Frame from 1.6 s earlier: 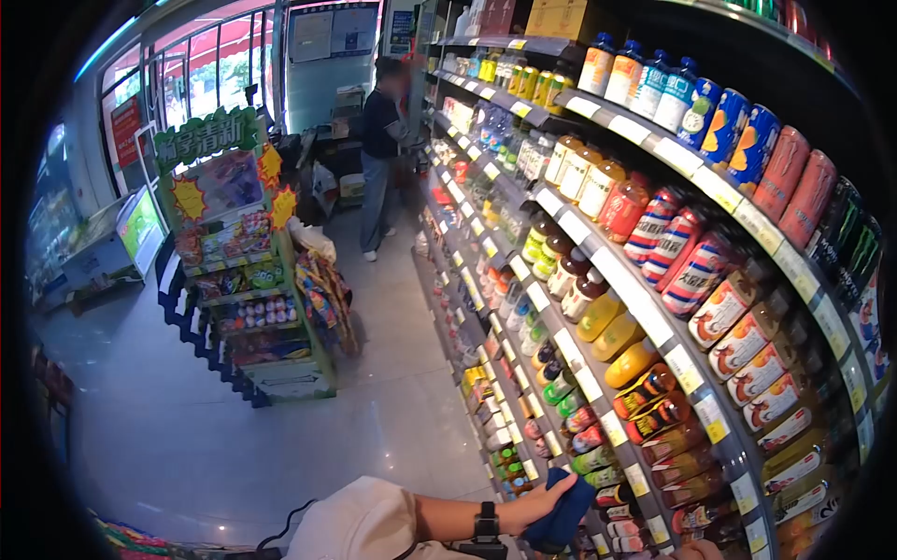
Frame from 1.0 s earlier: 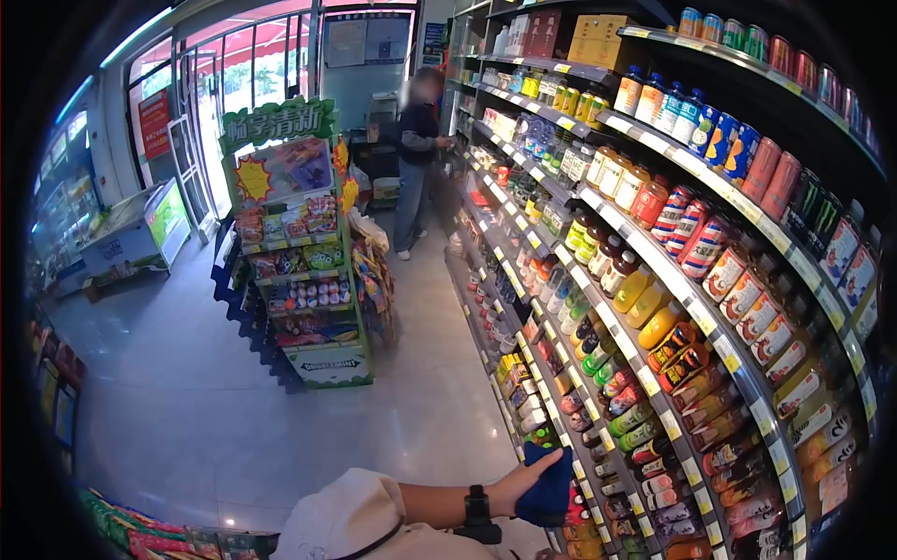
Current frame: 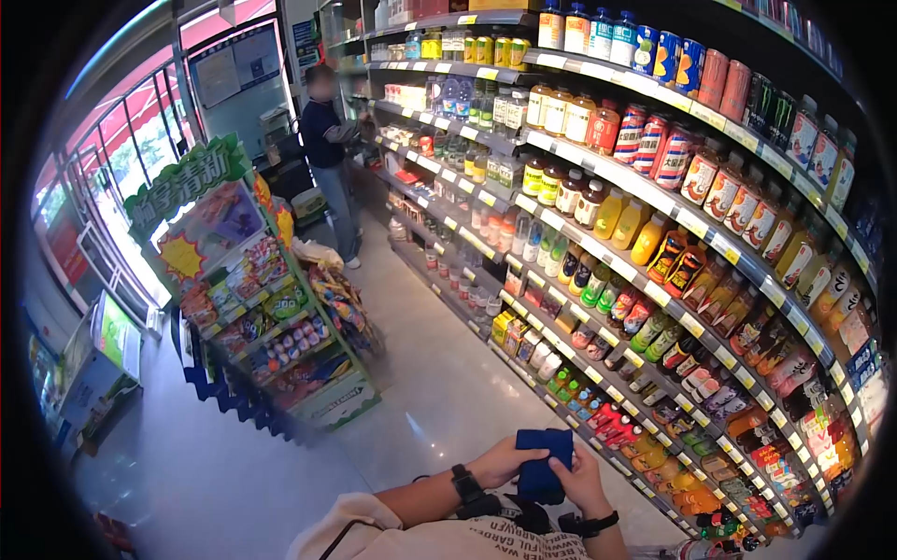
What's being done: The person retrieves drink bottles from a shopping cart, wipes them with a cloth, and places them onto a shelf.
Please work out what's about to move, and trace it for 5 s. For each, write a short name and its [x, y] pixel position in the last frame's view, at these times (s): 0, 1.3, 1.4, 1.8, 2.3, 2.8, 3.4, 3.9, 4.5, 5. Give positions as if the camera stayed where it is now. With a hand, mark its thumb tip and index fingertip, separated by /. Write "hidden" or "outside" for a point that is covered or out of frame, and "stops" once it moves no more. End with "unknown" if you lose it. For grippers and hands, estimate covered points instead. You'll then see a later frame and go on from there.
dark blue cloth: [542, 465] [628, 491] [624, 494] [610, 505] [602, 502] [691, 555] outside outside outside [744, 516]
left hand: [547, 449]/[554, 434] [641, 459]/[658, 484] [641, 461]/[657, 486] [623, 473]/[646, 485] [604, 476]/[631, 484] [695, 530]/[703, 540] outside unknown
right hand: [554, 461]/[560, 444] [637, 509]/[665, 498] [639, 508]/[667, 493] [623, 510]/[626, 494] [613, 504]/[624, 491] outside/[706, 559] outside unknown

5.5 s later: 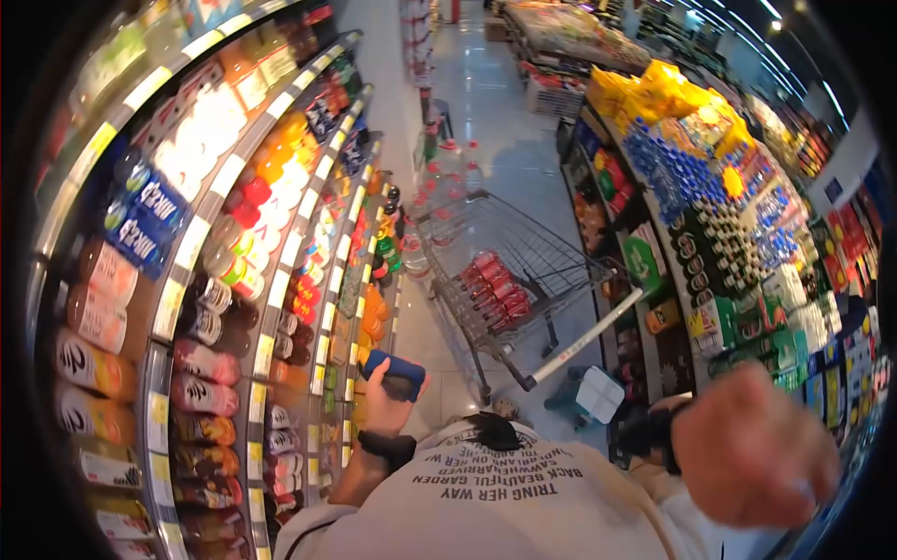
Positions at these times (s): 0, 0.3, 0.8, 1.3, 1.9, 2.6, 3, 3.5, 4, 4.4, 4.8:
dark blue cloth: [394, 374] [411, 372] [419, 359] [426, 348] [410, 367] [431, 365] [506, 350] [507, 367] [521, 362] [527, 353] [503, 369]
red drink bottle with black cap: [510, 309] [510, 309] [510, 309] [510, 309] [510, 309] [510, 309] [510, 309] [510, 309] [515, 315] [512, 296] [516, 281]
left hand: [383, 361]/[398, 360] [402, 349]/[414, 348] [404, 341]/[416, 340] [405, 332]/[415, 333] [399, 347]/[411, 347] [424, 353]/[438, 348] [504, 337]/[514, 342] [507, 357]/[493, 367] [529, 354]/[506, 367] [538, 343]/[520, 345] [522, 360]/[500, 353]
right hand: outside outside outside outside outside [521, 339]/[527, 334] [561, 299]/[558, 293] [505, 292]/[502, 291] [492, 332]/[488, 330] [496, 313]/[488, 311] [520, 278]/[512, 274]

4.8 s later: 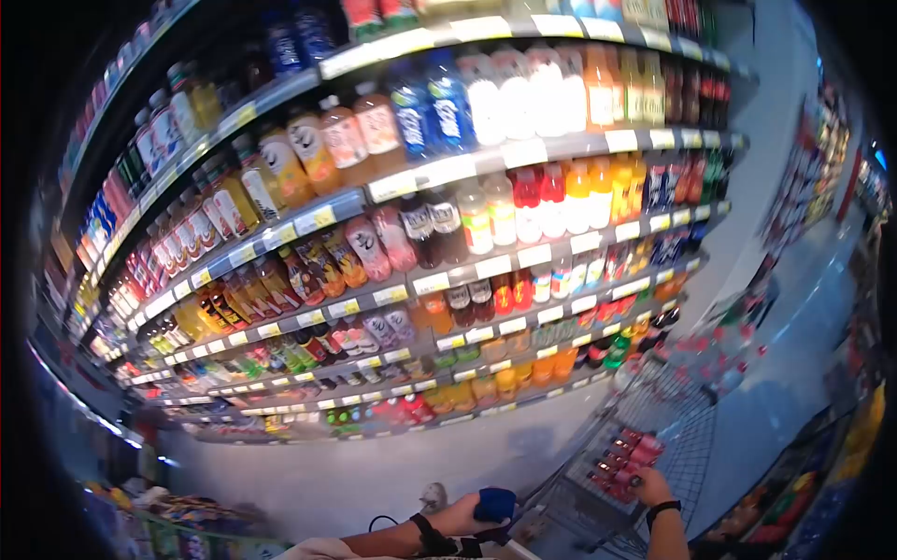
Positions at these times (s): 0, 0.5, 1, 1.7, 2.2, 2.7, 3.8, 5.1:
dark blue cloth: [495, 505] [390, 471] [372, 549] [327, 462] [401, 469] [418, 526] outside [341, 520]
red drink bottle with black cap: [625, 486] [493, 518] [421, 545] [371, 439] [391, 540] outside outside outside
left hand: [507, 521]/[513, 499] [389, 457]/[427, 464] [367, 538]/[417, 543] [320, 445]/[359, 446] [397, 428]/[434, 455] [382, 480]/[451, 502] [467, 544]/outside [361, 486]/[369, 528]
right hand: [630, 489]/[631, 479] [494, 546]/[520, 537] [437, 501]/[441, 495] [339, 474]/[372, 454] [344, 556]/[395, 551] outside outside outside

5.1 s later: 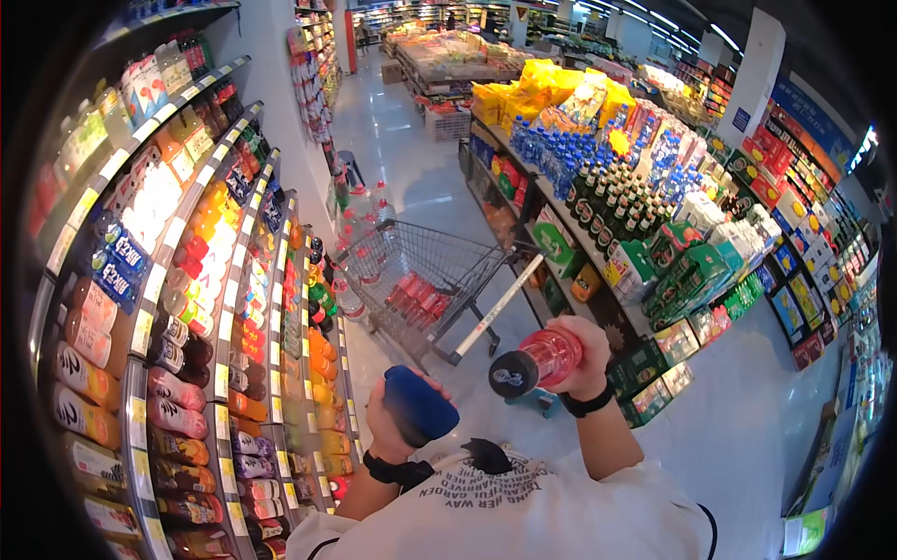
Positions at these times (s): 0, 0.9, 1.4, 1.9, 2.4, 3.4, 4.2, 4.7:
dark blue cloth: [418, 406] [568, 356] [593, 320] [578, 344] [484, 298] [579, 411] [621, 376] [561, 375]
red drink bottle with black cap: [541, 361] [629, 371] [671, 379] [656, 380] [604, 367] [624, 413] [659, 361] [595, 350]
left hand: [375, 378]/[417, 375] [546, 365]/[566, 341] [590, 322]/[590, 309] [573, 340]/[570, 324] [453, 303]/[475, 289] [569, 404]/[581, 393] [604, 385]/[605, 363] [541, 365]/[564, 353]
right hand: [528, 369]/[563, 324] [631, 398]/[650, 369] [660, 405]/[679, 386] [644, 405]/[662, 388] [580, 397]/[596, 389] [600, 428]/[599, 414] [640, 385]/[634, 371] [592, 392]/[580, 355]

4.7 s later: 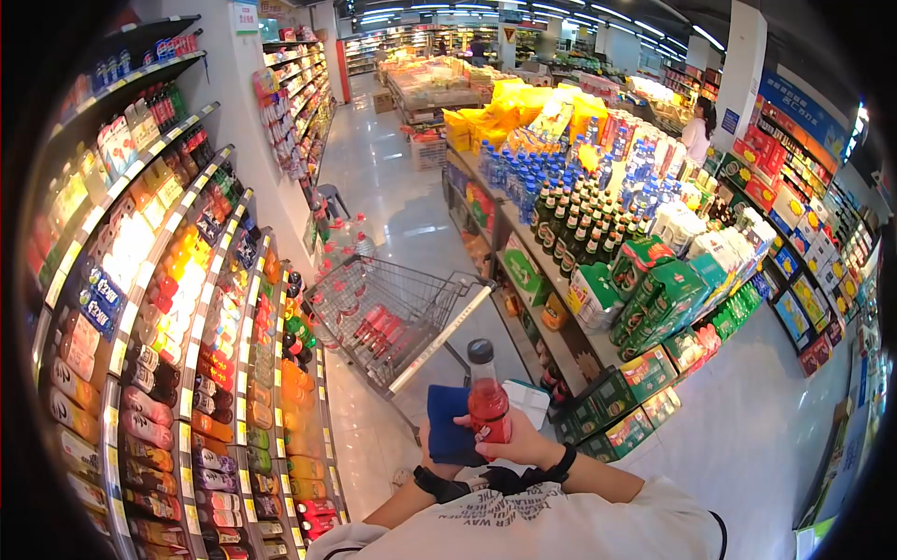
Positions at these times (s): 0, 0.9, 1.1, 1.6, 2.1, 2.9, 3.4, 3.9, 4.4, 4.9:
dark blue cloth: [453, 424] [343, 383] [332, 380] [370, 365] [443, 348] [424, 375] [387, 344] [382, 332] [419, 352] [420, 355]
red drink bottle with black cap: [486, 400] [425, 373] [387, 362] [395, 354] [474, 326] [443, 347] [446, 354] [416, 354] [452, 353] [449, 355]
left hand: [440, 411]/[467, 399] [334, 368]/[349, 357] [323, 366]/[340, 362] [357, 341]/[368, 334] [442, 352]/[436, 331] [408, 354]/[431, 345] [350, 341]/[367, 321] [353, 317]/[336, 291] [388, 316]/[379, 289] [406, 338]/[424, 319]
right hand: [478, 447]/[470, 405] [404, 397]/[412, 391] [366, 392]/[375, 380] [375, 376]/[384, 367] [455, 339]/[462, 330] [451, 381]/[442, 350] [458, 385]/[450, 363] [428, 387]/[424, 358] [462, 395]/[436, 355] [457, 389]/[444, 349]

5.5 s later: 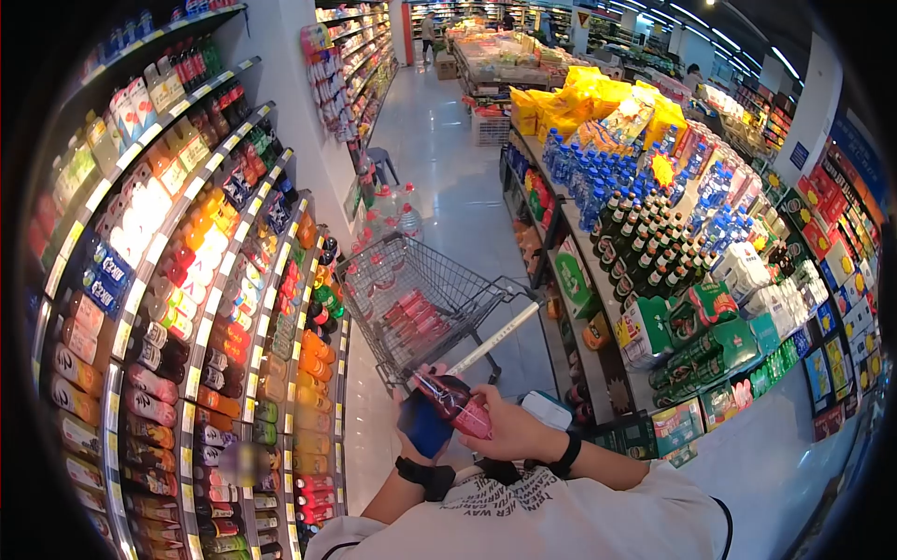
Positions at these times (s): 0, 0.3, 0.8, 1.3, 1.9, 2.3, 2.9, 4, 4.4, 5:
dark blue cloth: [428, 421] [403, 415] [322, 380] [283, 377] [304, 339] [335, 326] [463, 344] [305, 402] [397, 405] [493, 456]
red drink bottle with black cap: [454, 403] [413, 408] [326, 386] [281, 370] [353, 381] [398, 390] [508, 376] [345, 411] [399, 385] [482, 500]
left hand: [394, 390]/[432, 367] [367, 383]/[410, 365] [292, 361]/[327, 343] [257, 362]/[283, 346] [265, 325]/[308, 311] [313, 334]/[341, 292] [488, 371]/[471, 321] [284, 420]/[308, 375] [344, 383]/[400, 364] [448, 448]/[529, 427]
right hand: [465, 442]/[472, 398] [429, 443]/[427, 390] [345, 418]/[351, 381] [294, 392]/[301, 363] [357, 414]/[368, 387] [412, 413]/[402, 410] [523, 404]/[537, 363] [368, 439]/[356, 411] [393, 431]/[417, 410] [473, 538]/[483, 513]

